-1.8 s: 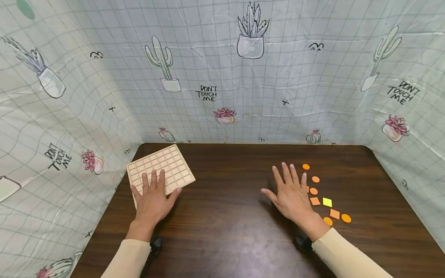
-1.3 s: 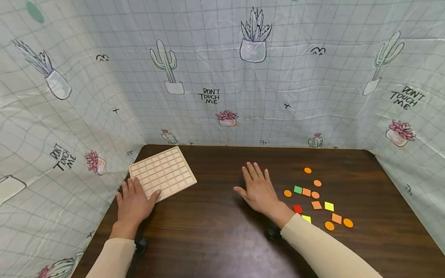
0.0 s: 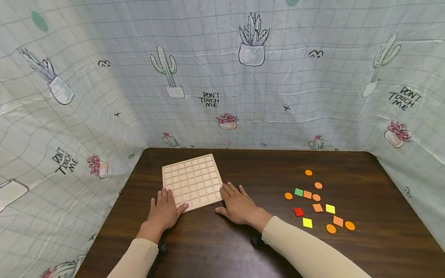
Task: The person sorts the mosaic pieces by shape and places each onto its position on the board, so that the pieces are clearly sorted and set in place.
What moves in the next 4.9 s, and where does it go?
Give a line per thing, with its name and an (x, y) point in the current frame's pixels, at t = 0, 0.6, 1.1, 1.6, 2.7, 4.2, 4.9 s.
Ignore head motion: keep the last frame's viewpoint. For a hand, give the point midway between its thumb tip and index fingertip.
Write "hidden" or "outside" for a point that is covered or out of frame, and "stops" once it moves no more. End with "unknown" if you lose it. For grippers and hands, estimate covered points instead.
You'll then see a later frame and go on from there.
wooden grid board: (193, 182) (226, 193) (240, 203) (239, 203) (241, 207) (246, 210) (248, 211)
left hand: (180, 196) (213, 204) (221, 212) (213, 208) (215, 205) unknown
right hand: (219, 197) (255, 217) (267, 232) (268, 233) (271, 237) (277, 240) (306, 219)

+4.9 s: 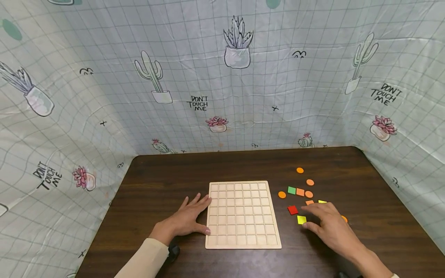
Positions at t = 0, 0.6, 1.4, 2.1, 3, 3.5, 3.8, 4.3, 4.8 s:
yellow square tile: (302, 220) (302, 220) (302, 219) (300, 212) (269, 197) (249, 187) (238, 183) (232, 183) (231, 185)
right hand: (300, 216) (302, 219) (302, 219) (302, 211) (272, 196) (253, 186) (242, 182) (235, 181) (234, 184)

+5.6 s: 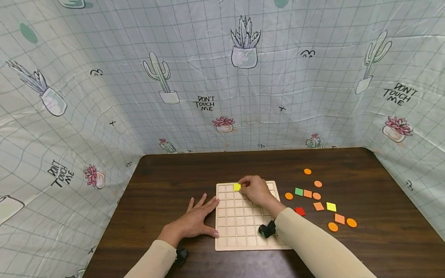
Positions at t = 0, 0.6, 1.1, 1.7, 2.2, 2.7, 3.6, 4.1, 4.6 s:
right hand: (240, 186) (240, 185) (241, 184) (248, 183) (275, 187) (299, 198) (299, 210) (299, 211) (299, 207)

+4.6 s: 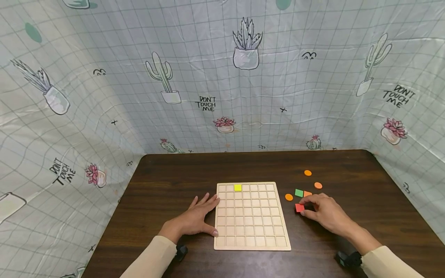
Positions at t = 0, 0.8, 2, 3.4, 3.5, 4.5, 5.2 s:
red square tile: (300, 208) (297, 201) (268, 191) (240, 191) (240, 193) stops
right hand: (299, 208) (298, 199) (270, 189) (243, 190) (243, 191) stops

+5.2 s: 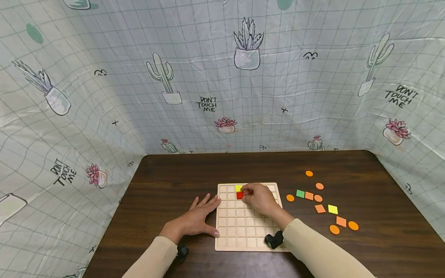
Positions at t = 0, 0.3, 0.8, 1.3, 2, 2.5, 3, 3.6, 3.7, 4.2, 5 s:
orange square tile: hidden hidden hidden (341, 222) (341, 222) (341, 222) (341, 222) (341, 222) (341, 221) (341, 215) (334, 208)
right hand: (243, 194) (243, 195) (244, 193) (251, 189) (282, 193) (318, 196) (336, 209) (340, 219) (340, 220) (339, 214) (333, 206)

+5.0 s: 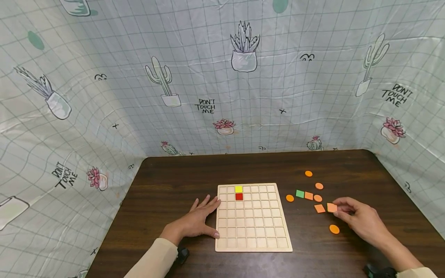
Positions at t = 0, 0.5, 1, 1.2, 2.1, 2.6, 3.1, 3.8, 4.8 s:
orange square tile: (332, 208) (323, 204) (313, 200) (309, 198) (273, 195) (255, 196) (245, 199) (240, 203) (239, 204)
right hand: (332, 206) (323, 203) (315, 199) (310, 198) (276, 194) (258, 195) (248, 198) (243, 202) (242, 204)

